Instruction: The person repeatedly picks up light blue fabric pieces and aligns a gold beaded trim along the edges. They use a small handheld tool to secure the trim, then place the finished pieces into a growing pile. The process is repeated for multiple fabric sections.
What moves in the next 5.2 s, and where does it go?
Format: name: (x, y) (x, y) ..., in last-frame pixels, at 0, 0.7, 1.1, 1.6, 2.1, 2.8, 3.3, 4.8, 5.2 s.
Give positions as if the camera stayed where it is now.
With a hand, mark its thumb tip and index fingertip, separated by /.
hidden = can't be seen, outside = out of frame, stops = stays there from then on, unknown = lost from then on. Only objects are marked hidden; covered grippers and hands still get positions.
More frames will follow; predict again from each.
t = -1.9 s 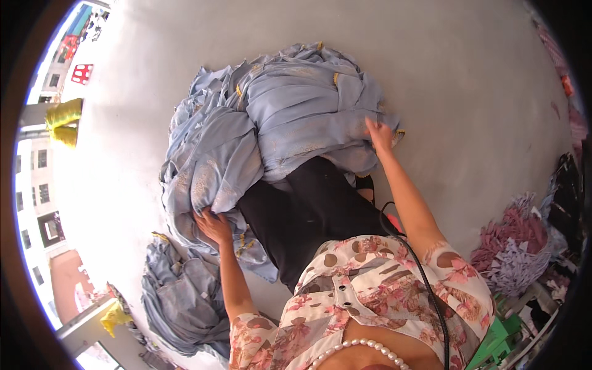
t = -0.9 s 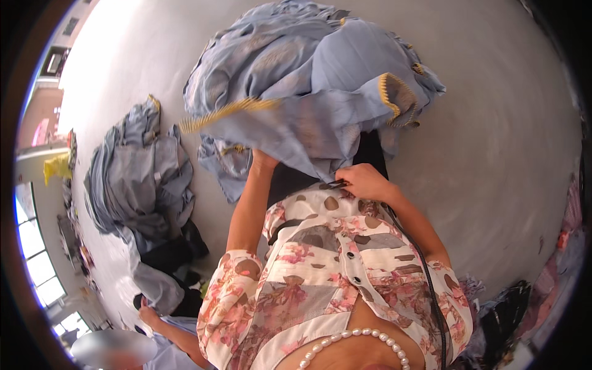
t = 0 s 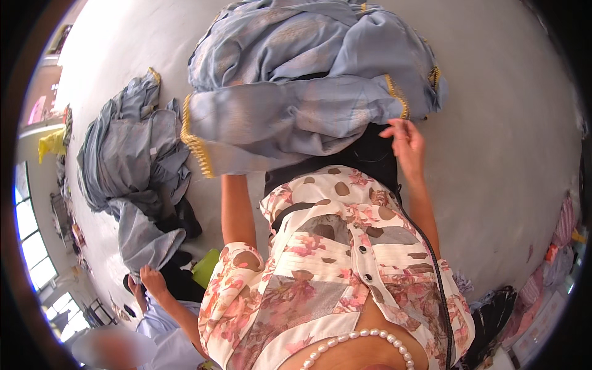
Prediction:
black thread snips: (354, 143) (319, 116) (302, 143) (321, 115) (354, 108) (328, 131) (337, 113) (325, 135) (327, 125)
light blue gold-trimmed garment: (324, 102) (333, 99) (336, 97) (337, 90) (335, 97) (341, 97) (340, 92) (344, 92) (345, 91)
left hand: (246, 124)/(236, 102) (283, 117)/(281, 103) (282, 114)/(284, 105) (278, 121)/(285, 109) (251, 105)/(257, 92) (292, 140)/(305, 121) (297, 141)/(289, 134) (307, 149)/(313, 118) (312, 145)/(317, 113)
right hand: (397, 124)/(388, 123) (297, 126)/(297, 118) (289, 148)/(288, 134) (319, 121)/(328, 110) (329, 117)/(328, 106) (309, 136)/(313, 135) (310, 122)/(316, 124) (326, 140)/(332, 133) (327, 134)/(333, 130)

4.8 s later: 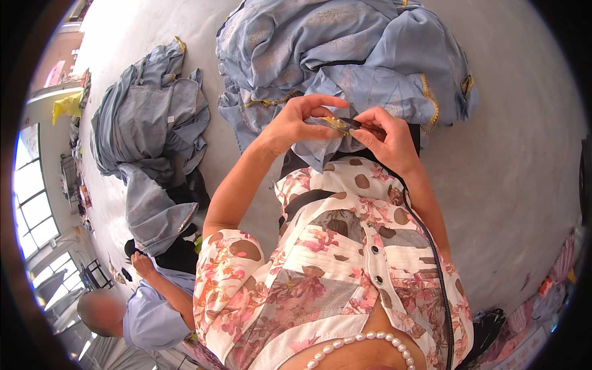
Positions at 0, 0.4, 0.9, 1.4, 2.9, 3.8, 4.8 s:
black thread snips: (353, 126) (357, 116) hidden hidden (395, 129) (389, 119) (394, 138)
light blue gold-trimmed garment: (379, 85) (381, 84) (386, 84) (379, 89) (398, 89) stops
left hand: (334, 137)/(343, 106) (340, 134)/(348, 101) (342, 138)/(358, 107) (223, 108)/(220, 94) (345, 111)/(331, 110) (355, 113)/(341, 110) (355, 118)/(342, 112)
right hand: (355, 131)/(361, 124) (356, 125)/(362, 122) (370, 117)/(374, 116) (419, 118)/(423, 113) (386, 133)/(399, 125) (386, 123)/(397, 117) (386, 150)/(390, 145)

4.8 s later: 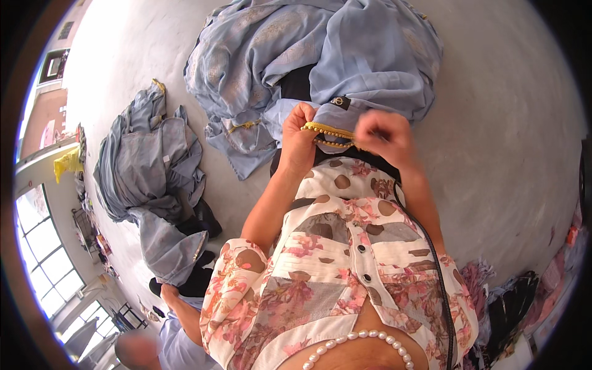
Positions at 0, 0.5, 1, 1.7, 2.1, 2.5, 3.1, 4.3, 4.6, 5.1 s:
black thread snips: (367, 132) (372, 141) (386, 134) (392, 100) (463, 112) (434, 124) (384, 145) (390, 112) (392, 101) (403, 106)
light blue gold-trimmed garment: (356, 80) (358, 81) (360, 78) (353, 69) (336, 93) (310, 88) (314, 85) (307, 80) stops
left hand: (323, 123)/(308, 121) (318, 116)/(306, 112) (310, 106)/(306, 108) (321, 108)/(314, 114) (171, 137)/(177, 118) (203, 138)/(195, 126) (368, 114)/(378, 108) (349, 100)/(357, 88) (352, 103)/(360, 93) (339, 116)/(352, 117)
right hand: (357, 148)/(359, 143) (381, 129)/(378, 122) (376, 130)/(383, 121) (368, 92)/(371, 93) (453, 99)/(448, 101) (402, 117)/(401, 122) (386, 140)/(397, 118) (380, 114)/(381, 117) (390, 106)/(393, 104) (393, 106)/(390, 113)

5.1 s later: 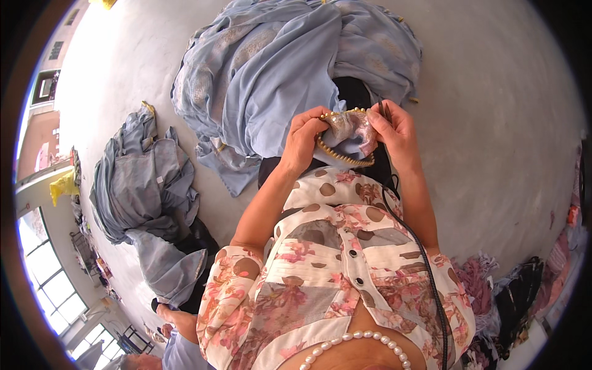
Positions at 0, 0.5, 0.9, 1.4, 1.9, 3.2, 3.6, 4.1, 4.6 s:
black thread snips: (382, 111) (372, 114) (365, 116) (393, 103) (352, 135) (356, 127) (347, 127) (391, 112) (411, 106)
light blue gold-trimmed garment: (287, 97) (288, 94) (289, 92) (290, 94) (294, 87) (286, 92) (283, 92) (282, 83) (233, 90)
left hand: (321, 127)/(334, 127) (345, 123)/(341, 125) (349, 127)/(346, 124) (340, 124)/(339, 120) (284, 89)/(292, 83) (314, 112)/(330, 116) (319, 114)/(333, 121) (212, 102)/(218, 94) (174, 164)/(167, 164)
right hand: (372, 112)/(370, 119) (368, 120)/(379, 113) (360, 119)/(370, 116) (391, 107)/(394, 104) (336, 137)/(345, 115) (357, 132)/(361, 124) (342, 132)/(352, 120) (405, 101)/(403, 101) (403, 98)/(397, 103)

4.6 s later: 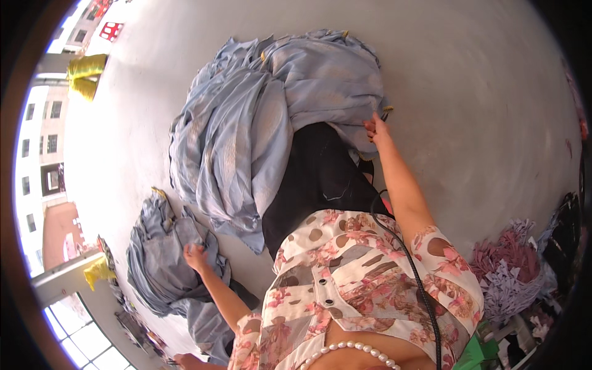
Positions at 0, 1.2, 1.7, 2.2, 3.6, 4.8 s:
black thread snips: (383, 117) hidden (337, 192) (326, 122) (296, 136) (337, 136)
light blue gold-trimmed garment: (333, 92) (281, 151) (283, 147) (275, 162) (247, 169) (265, 169)
left hand: (193, 244)/(187, 244) (227, 156)/(219, 145) (295, 170)/(292, 154) (224, 201)/(219, 197) (279, 142)/(276, 136) (267, 145)/(267, 138)
right hand: (372, 112)/(369, 119) (316, 215)/(309, 206) (345, 190)/(344, 184) (316, 127)/(318, 131) (297, 142)/(302, 132) (335, 135)/(338, 126)

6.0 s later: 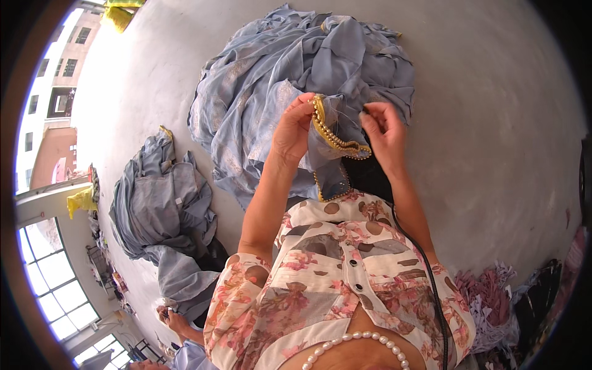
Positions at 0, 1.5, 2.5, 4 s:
black thread snips: (366, 112) (426, 116) (332, 56) (334, 92)
light blue gold-trimmed garment: (310, 120) (297, 129) (290, 124) (291, 124)
left hand: (310, 104)/(315, 95) (175, 77)/(176, 70) (259, 137)/(262, 132) (262, 122)/(270, 119)
right hand: (362, 116)/(365, 108) (414, 112)/(414, 112) (318, 62)/(324, 56) (326, 100)/(331, 95)

